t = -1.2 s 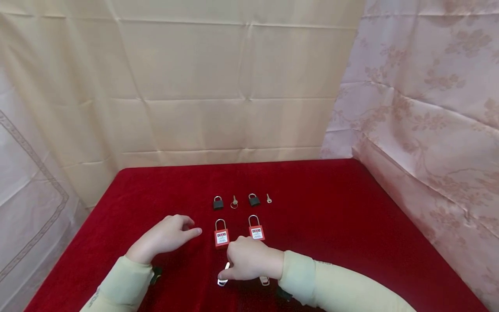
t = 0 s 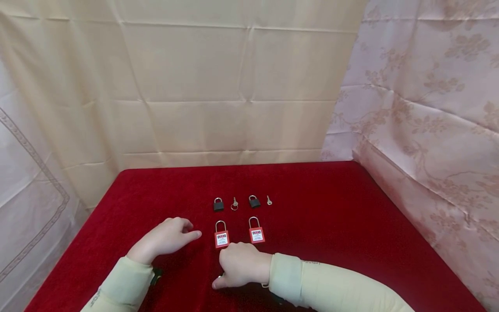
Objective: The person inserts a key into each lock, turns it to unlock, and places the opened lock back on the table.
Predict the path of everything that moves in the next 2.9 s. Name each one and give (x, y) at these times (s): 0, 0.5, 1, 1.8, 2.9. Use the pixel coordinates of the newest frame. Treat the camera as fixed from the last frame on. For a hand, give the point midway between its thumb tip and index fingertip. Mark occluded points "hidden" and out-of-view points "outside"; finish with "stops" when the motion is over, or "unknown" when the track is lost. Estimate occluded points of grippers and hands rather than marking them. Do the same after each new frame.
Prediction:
large silver key: (221, 276) (221, 275) (219, 271) (223, 252) (261, 190)
left hand: (198, 234) (198, 234) (198, 234) (197, 225) (202, 203)
right hand: (223, 283) (223, 283) (222, 286) (228, 261) (261, 199)

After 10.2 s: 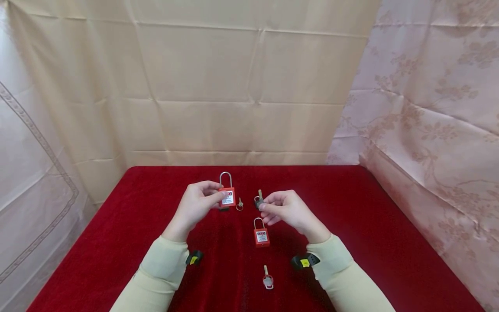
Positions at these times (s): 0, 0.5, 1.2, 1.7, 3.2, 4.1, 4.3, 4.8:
large silver key: (261, 200) (250, 209) (231, 227) (233, 226) (235, 222) stops
right hand: (262, 209) (251, 218) (234, 237) (234, 236) (237, 229) (238, 227) stops

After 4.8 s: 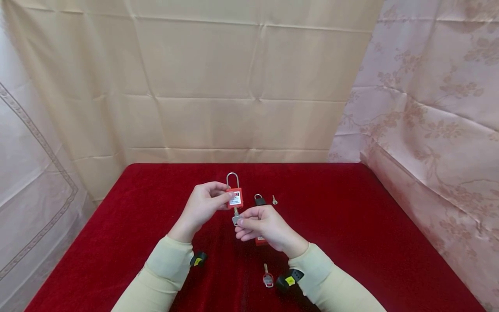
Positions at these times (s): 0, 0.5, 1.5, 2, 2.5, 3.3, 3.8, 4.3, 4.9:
large silver key: (236, 218) (238, 216) (241, 211) (239, 208) stops
right hand: (238, 223) (239, 221) (242, 214) (244, 211) (245, 208) (240, 213) (242, 210) stops

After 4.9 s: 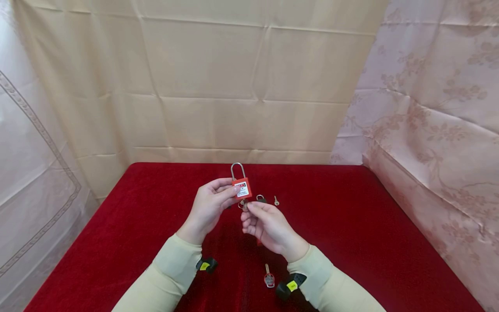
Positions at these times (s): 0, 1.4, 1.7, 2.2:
right hand: (247, 208) (257, 210) (268, 198) (274, 179)

